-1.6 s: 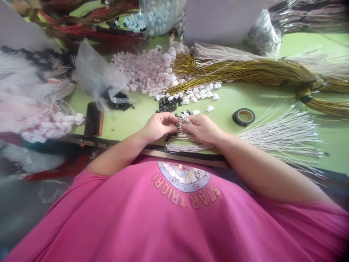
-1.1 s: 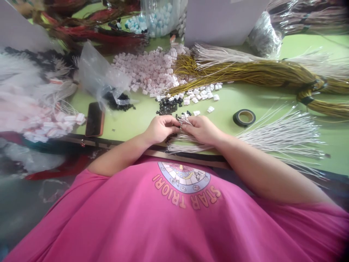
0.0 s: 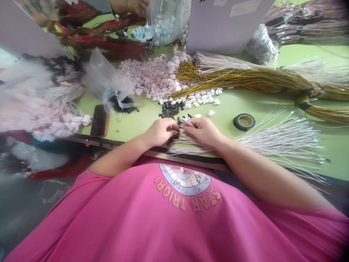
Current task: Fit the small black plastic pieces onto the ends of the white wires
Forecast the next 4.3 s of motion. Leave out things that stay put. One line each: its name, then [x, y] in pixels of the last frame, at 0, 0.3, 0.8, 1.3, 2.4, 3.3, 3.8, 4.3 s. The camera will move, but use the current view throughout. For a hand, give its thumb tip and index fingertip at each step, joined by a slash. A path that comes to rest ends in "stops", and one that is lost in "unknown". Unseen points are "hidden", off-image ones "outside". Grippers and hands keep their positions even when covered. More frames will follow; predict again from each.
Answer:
small black plastic piece: hidden hidden [161, 110] [179, 128] hidden hidden hidden hidden
small black plastic piece: hidden hidden hidden hidden [160, 115] [181, 127] [181, 128] [179, 130]
left hand: [177, 133]/[178, 131] [159, 107]/[161, 105] [162, 111]/[162, 113] [180, 132]/[176, 126] [160, 118]/[162, 116] [182, 128]/[181, 127] [181, 131]/[182, 128] [177, 131]/[180, 129]

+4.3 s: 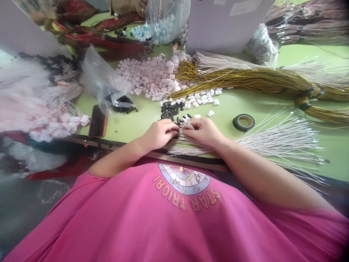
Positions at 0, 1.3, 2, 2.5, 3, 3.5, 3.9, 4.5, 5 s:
left hand: [176, 131]/[179, 129] [180, 131]/[179, 127] [178, 128]/[180, 126] [178, 129]/[181, 128] [181, 130]/[183, 130] [176, 134]/[179, 133] [183, 144]/[184, 145] [177, 126]/[179, 126] [177, 125]/[179, 125]

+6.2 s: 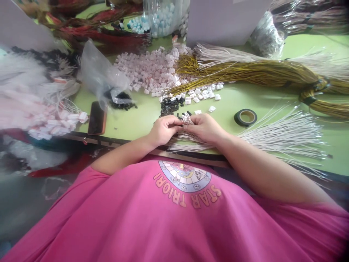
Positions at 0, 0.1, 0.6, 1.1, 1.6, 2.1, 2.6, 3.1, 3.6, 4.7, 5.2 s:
small black plastic piece: hidden hidden [155, 123] [178, 124] [180, 122] [180, 125] [181, 126] hidden hidden hidden hidden
small black plastic piece: hidden hidden hidden hidden hidden hidden hidden [159, 116] [162, 119] [181, 125] [183, 127]
left hand: [181, 128]/[183, 125] [181, 128]/[182, 126] [154, 124]/[155, 122] [176, 127]/[177, 124] [181, 121]/[181, 124] [182, 126]/[179, 123] [182, 129]/[182, 126] [156, 118]/[159, 116] [161, 121]/[162, 119] [182, 129]/[179, 124] [184, 129]/[183, 127]

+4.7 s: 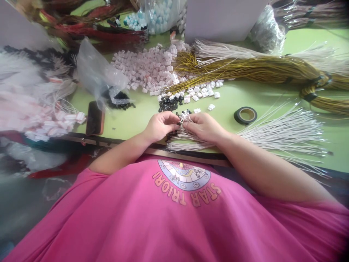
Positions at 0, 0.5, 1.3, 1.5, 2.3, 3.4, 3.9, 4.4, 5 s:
small black plastic piece: hidden hidden [161, 125] [169, 124] [179, 125] hidden hidden hidden hidden
small black plastic piece: hidden hidden hidden hidden hidden [162, 123] [176, 120] [177, 122] [179, 123]
left hand: [181, 128]/[178, 123] [183, 128]/[182, 126] [160, 127]/[160, 127] [170, 127]/[166, 123] [181, 127]/[179, 124] [161, 123]/[163, 125] [175, 122]/[177, 120] [177, 124]/[178, 121] [179, 126]/[179, 123]

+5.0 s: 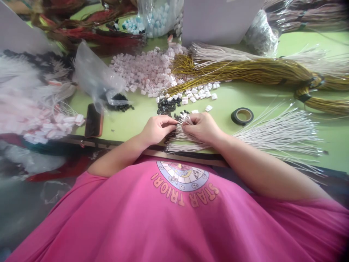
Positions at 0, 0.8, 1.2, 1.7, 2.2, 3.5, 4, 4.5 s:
small black plastic piece: hidden hidden [162, 125] [173, 123] [180, 126] [182, 128] [181, 129] [179, 129]
left hand: [177, 127]/[177, 124] [172, 126]/[174, 123] [161, 127]/[162, 124] [171, 125]/[172, 123] [182, 129]/[179, 124] [180, 130]/[182, 127] [181, 131]/[182, 128] [176, 133]/[179, 132]

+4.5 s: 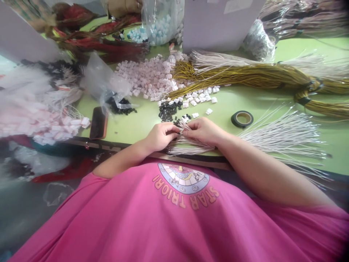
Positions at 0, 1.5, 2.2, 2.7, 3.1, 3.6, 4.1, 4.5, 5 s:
small black plastic piece: hidden [162, 117] [176, 127] [177, 128] [180, 129] hidden hidden hidden hidden
left hand: [177, 135]/[179, 134] [160, 119]/[161, 118] [178, 129]/[175, 125] [179, 131]/[176, 126] [181, 132]/[178, 128] [167, 130]/[169, 127] [161, 117]/[160, 116] [158, 120]/[157, 116] [160, 120]/[160, 122]

